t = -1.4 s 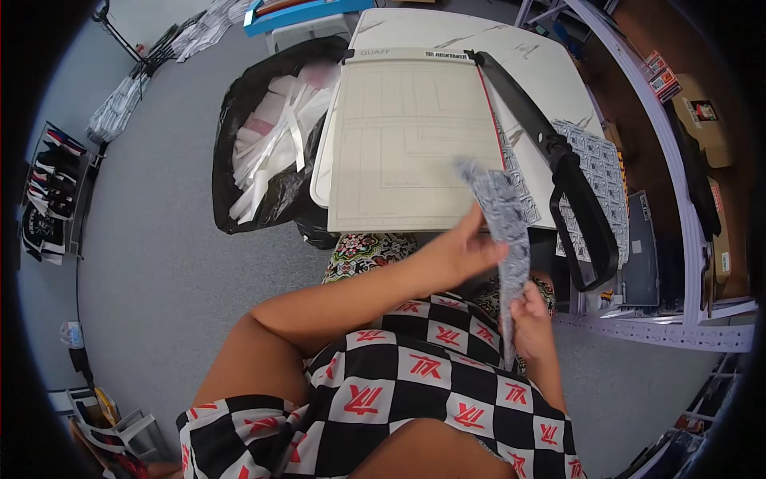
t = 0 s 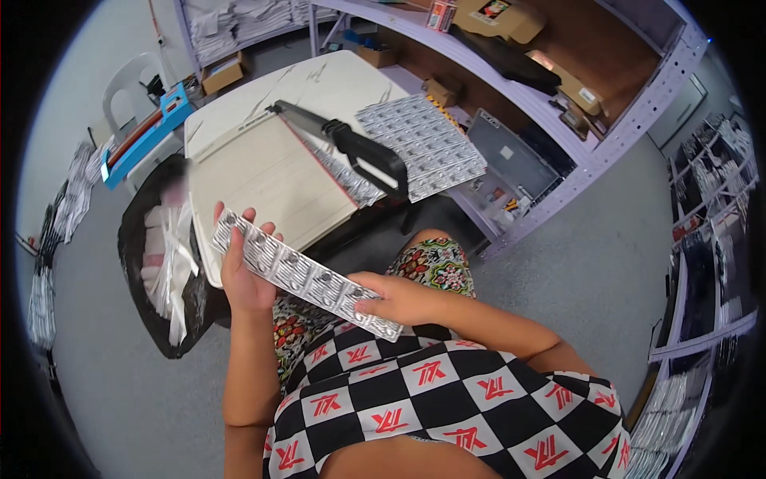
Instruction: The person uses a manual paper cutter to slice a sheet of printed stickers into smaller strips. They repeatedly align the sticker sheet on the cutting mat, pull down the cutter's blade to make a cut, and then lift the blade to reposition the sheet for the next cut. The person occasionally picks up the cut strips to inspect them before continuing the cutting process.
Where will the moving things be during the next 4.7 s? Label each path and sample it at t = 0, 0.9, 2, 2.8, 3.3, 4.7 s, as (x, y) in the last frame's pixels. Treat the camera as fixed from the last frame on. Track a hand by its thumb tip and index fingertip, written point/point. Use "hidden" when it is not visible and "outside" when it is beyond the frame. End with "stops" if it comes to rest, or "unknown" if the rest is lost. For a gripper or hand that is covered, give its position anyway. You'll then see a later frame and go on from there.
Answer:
printed sticker strip: (305, 277) (377, 109) (369, 94) stops
left hand: (234, 231)/(227, 204) (278, 240)/(291, 236) (243, 234)/(259, 226) (254, 227)/(266, 218) (330, 246)/(342, 237) (326, 275)/(330, 255)
right hand: (360, 308)/(343, 283) (384, 118)/(384, 102) (404, 85)/(391, 81) (377, 217)/(356, 202) (409, 211)/(400, 188) (333, 264)/(328, 224)

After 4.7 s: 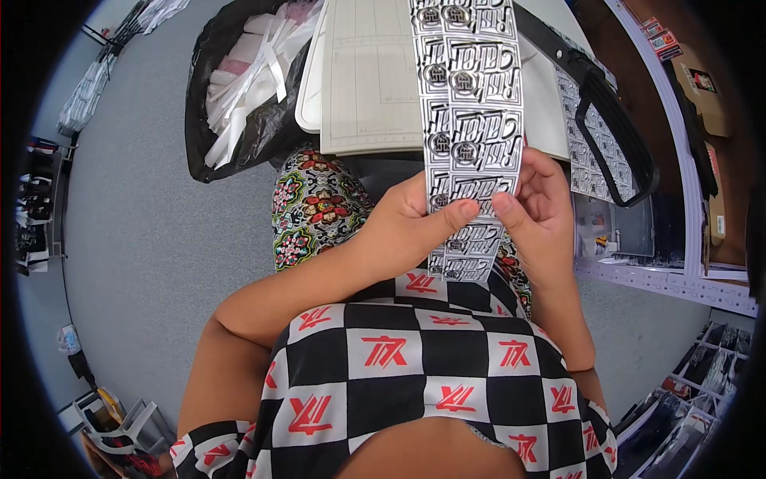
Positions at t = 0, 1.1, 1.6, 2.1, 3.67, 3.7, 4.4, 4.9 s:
printed sticker strip: (483, 126) (484, 136) (512, 136) (506, 148) (511, 133) (511, 133) (493, 142) (480, 118)
printed sticker strip: (437, 126) (441, 139) (468, 137) (465, 147) (376, 100) (375, 100) (372, 114) (375, 79)
printed sticker strip: hidden hidden (446, 141) (444, 155) (343, 85) (342, 82) (347, 93) (343, 133)
left hand: (474, 206)/(485, 182) (456, 182)/(479, 167) (472, 198)/(487, 184) (420, 142)/(483, 168) (375, 114)/(369, 79) (371, 112)/(365, 76) (366, 108)/(351, 68) (365, 60)/(367, 36)
right hand: (487, 199)/(509, 150) (488, 189)/(510, 134) (498, 194)/(504, 162) (501, 184)/(501, 167) (504, 180)/(506, 138) (504, 179)/(507, 136) (492, 176)/(517, 125) (482, 120)/(484, 95)

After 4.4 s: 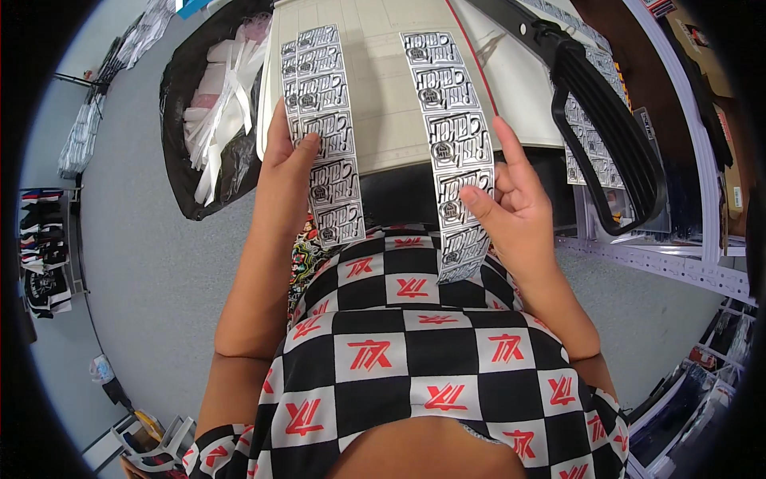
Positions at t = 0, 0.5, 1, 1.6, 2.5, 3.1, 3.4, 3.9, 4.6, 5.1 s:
black paper cutter blade arm: (563, 54) (563, 54) (525, 28) (513, 80) (508, 98) (510, 106) (512, 108) (510, 110) (511, 113) (506, 118)
printed sticker strip: (460, 150) (451, 117) (450, 77) (458, 65) stops
printed sticker strip: (332, 134) (335, 91) (321, 45) stops
printed sticker strip: (297, 122) (308, 157) hidden hidden hidden hidden hidden hidden hidden hidden
left hand: (317, 135)/(298, 92) (316, 77)/(314, 49) (434, 53)/(425, 24) (443, 44)/(434, 17) (444, 36)/(434, 9) unknown
right hand: (460, 191)/(489, 122) (453, 118)/(451, 89) (661, 233)/(655, 118) (565, 190)/(571, 119) (553, 196)/(559, 131) (547, 201)/(555, 136) (548, 203)/(555, 140) (545, 203)/(554, 143) (542, 205)/(548, 145) (533, 204)/(540, 149)

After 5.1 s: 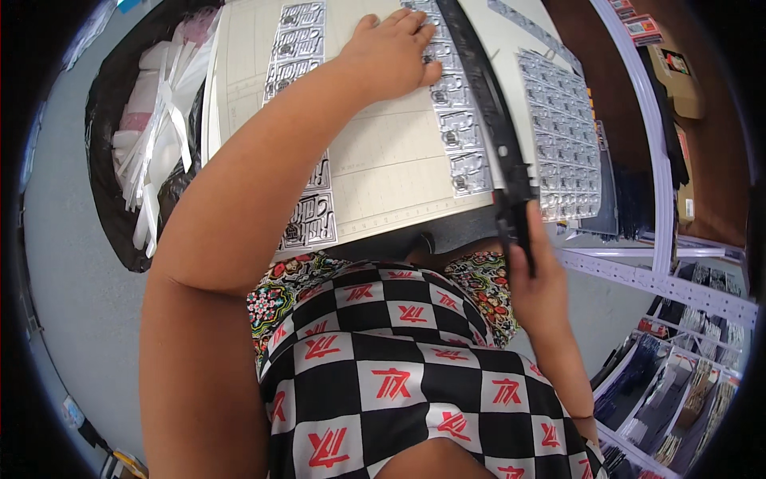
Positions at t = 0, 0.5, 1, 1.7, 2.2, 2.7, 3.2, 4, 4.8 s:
black paper cutter blade arm: (511, 174) (575, 156) stops
printed sticker strip: (452, 91) (449, 87) (499, 123) (545, 43) (530, 24) stops
printed sticker strip: (294, 66) (294, 66) (314, 119) (261, 130) (271, 114) (366, 165) (405, 268) (397, 333) (430, 99)
left hand: (432, 62)/(425, 23) (438, 64)/(433, 25) (338, 86)/(335, 36) (243, 162)/(207, 113) (258, 132)/(238, 63) (341, 161)/(328, 67) (380, 230)/(377, 123) unknown
right hand: (517, 248)/(534, 200) (588, 204)/(573, 178) (578, 187)/(577, 174) (563, 55)/(563, 45) (598, 85)/(599, 70) (583, 170)/(586, 145) (521, 239)/(521, 225) (528, 304)/(503, 280) (579, 256)/(603, 177)

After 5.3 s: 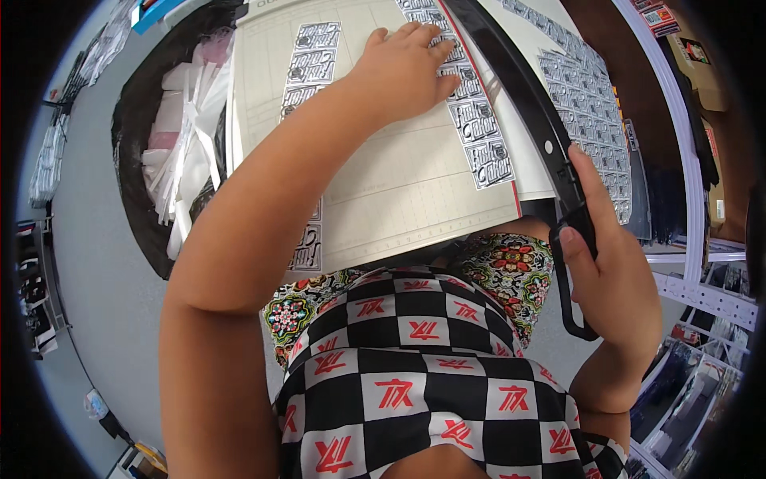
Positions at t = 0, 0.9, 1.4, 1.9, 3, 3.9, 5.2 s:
right hand: (579, 239)/(580, 157) (570, 250)/(578, 167) (559, 251)/(569, 173) (581, 258)/(579, 180) (574, 251)/(575, 171) (573, 250)/(574, 171) (559, 246)/(565, 173)

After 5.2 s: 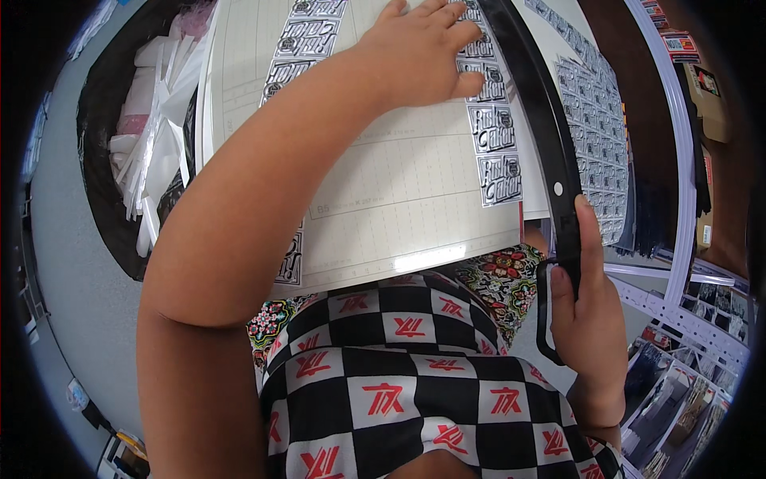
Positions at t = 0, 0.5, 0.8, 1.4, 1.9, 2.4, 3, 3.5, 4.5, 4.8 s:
black paper cutter blade arm: (565, 213) (561, 216) (558, 217) (554, 217) (594, 205) (616, 219) stops
printed sticker strip: hidden (489, 84) (490, 85) (483, 85) (477, 85) (537, 132) (695, 118) (572, 33) (655, 114) (655, 114)
printed sticker strip: (290, 77) (290, 77) (290, 77) (290, 77) (290, 77) (290, 77) (276, 132) (227, 166) (480, 239) (363, 125)
right hand: (563, 275)/(581, 202) (556, 273)/(579, 201) (553, 271)/(575, 202) (548, 268)/(570, 200) (600, 277)/(607, 207) (523, 197)/(530, 182) (656, 168)/(655, 153) (603, 76)/(603, 65) (598, 202)/(601, 178) (621, 218)/(628, 193)

